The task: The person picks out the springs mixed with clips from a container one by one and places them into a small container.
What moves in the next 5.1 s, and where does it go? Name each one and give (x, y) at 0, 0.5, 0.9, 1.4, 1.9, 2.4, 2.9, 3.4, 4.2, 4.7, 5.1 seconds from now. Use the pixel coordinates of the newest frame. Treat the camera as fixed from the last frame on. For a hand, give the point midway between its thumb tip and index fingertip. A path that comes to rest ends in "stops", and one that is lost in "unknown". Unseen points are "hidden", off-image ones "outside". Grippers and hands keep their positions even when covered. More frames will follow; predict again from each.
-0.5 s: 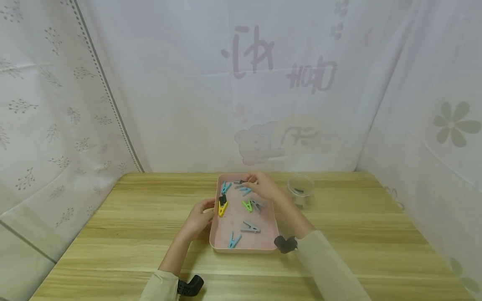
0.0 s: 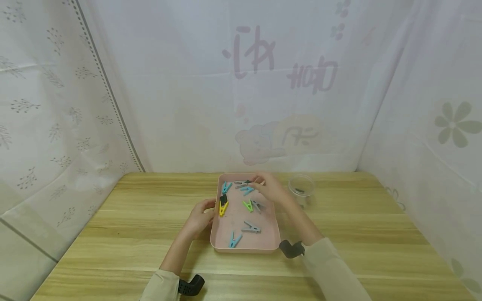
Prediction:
small black spring: (249, 181) (257, 180) (262, 179) (268, 179) (271, 179) (274, 179) (279, 179) (285, 180) (295, 178) (300, 179) (302, 181)
right hand: (258, 184) (265, 182) (271, 181) (277, 181) (280, 181) (283, 182) (288, 182) (294, 182) (304, 181) (311, 183) (313, 184)

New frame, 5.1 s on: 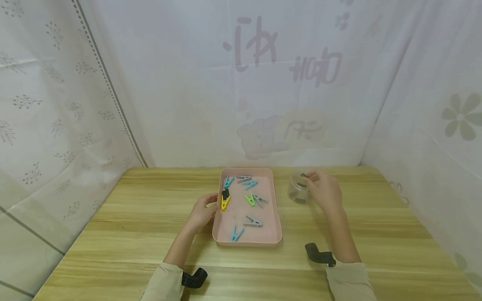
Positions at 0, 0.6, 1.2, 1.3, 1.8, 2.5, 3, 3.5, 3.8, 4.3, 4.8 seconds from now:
right hand: (315, 178) (315, 180) (314, 180) (313, 180) (314, 180) (316, 177) (315, 176) (313, 176) (309, 177) (306, 177) (301, 177)

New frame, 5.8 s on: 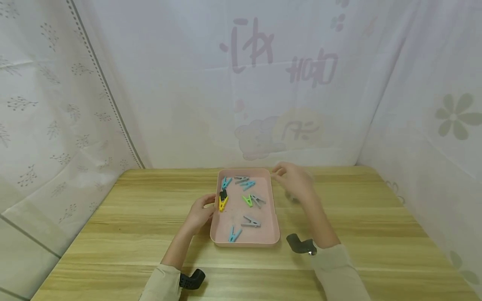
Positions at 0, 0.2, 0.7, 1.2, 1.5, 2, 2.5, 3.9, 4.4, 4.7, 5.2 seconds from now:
right hand: (281, 173) (278, 173) (269, 172) (260, 173) (255, 173) (246, 178) (238, 185) (233, 195) stops

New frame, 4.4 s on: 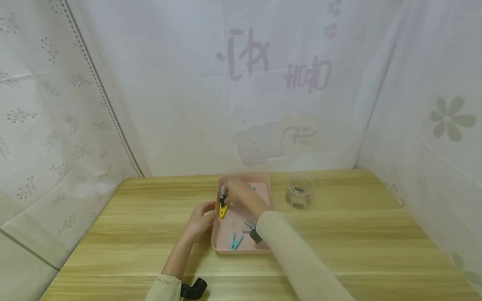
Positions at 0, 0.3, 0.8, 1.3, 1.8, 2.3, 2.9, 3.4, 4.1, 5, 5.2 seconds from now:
small black spring: (224, 199) (225, 198) (226, 198) (226, 195) (229, 188) (230, 187) (231, 187) (233, 186) (237, 183) (242, 180) (243, 180)
right hand: (233, 201) (234, 202) (236, 202) (236, 198) (236, 192) (237, 191) (239, 190) (241, 189) (245, 187) (249, 184) (251, 183)

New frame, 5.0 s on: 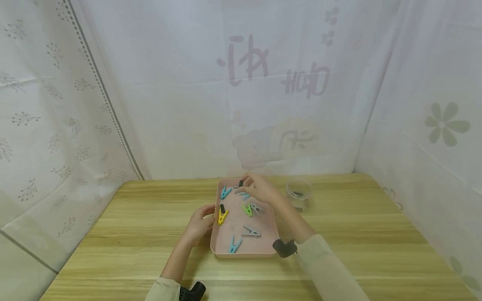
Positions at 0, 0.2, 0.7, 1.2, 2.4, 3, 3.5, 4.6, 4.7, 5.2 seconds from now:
small black spring: (241, 183) (242, 183) (245, 183) (248, 183) (258, 188) (261, 188) (264, 189) (268, 187) stops
right hand: (248, 187) (250, 186) (254, 186) (255, 185) (266, 190) (269, 189) (272, 190) (276, 189) stops

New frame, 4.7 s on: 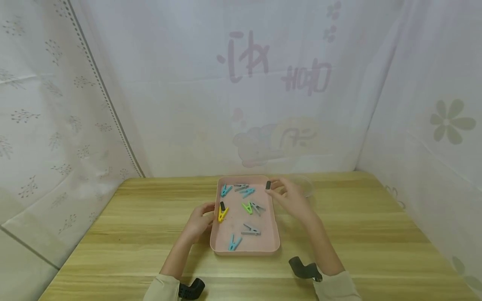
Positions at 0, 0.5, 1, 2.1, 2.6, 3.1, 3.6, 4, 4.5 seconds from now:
small black spring: (268, 185) (271, 184) (274, 183) (284, 180) (288, 180) (292, 179) (296, 179) (299, 179) (303, 180)
right hand: (276, 188) (279, 186) (281, 185) (292, 182) (297, 182) (300, 181) (304, 181) (307, 181) (311, 181)

